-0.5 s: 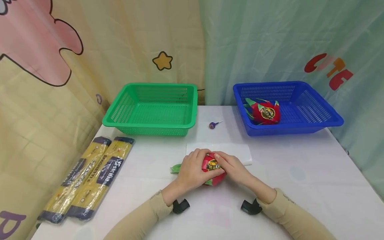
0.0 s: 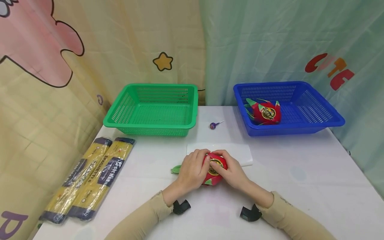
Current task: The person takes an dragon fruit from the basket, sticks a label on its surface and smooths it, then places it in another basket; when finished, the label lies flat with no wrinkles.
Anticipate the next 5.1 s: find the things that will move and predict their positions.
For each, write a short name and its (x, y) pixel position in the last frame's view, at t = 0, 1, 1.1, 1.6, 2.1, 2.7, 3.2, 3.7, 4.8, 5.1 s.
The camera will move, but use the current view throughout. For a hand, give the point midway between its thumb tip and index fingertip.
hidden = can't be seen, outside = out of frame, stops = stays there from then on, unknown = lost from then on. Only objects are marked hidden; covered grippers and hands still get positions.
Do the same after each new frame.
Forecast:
left hand: (209, 156) (208, 157) (208, 157) (205, 156) (210, 159) (214, 165) (209, 158) (211, 160) (208, 158) (208, 158)

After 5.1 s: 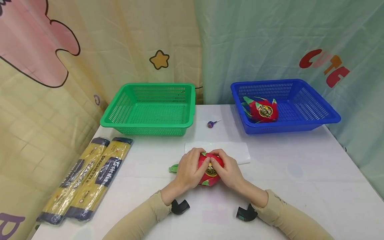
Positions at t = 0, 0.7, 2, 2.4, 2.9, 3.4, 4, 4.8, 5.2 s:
red dragon fruit with a round label: (206, 169) (207, 170) (207, 169) (207, 170) (207, 169) (207, 169) (206, 170) (213, 179) (249, 169)
left hand: (206, 156) (205, 156) (212, 166) (212, 165) (208, 158) (205, 156) (205, 157) (218, 168) (225, 155)
right hand: (209, 158) (210, 157) (210, 156) (209, 156) (209, 156) (206, 160) (209, 157) (217, 173) (260, 157)

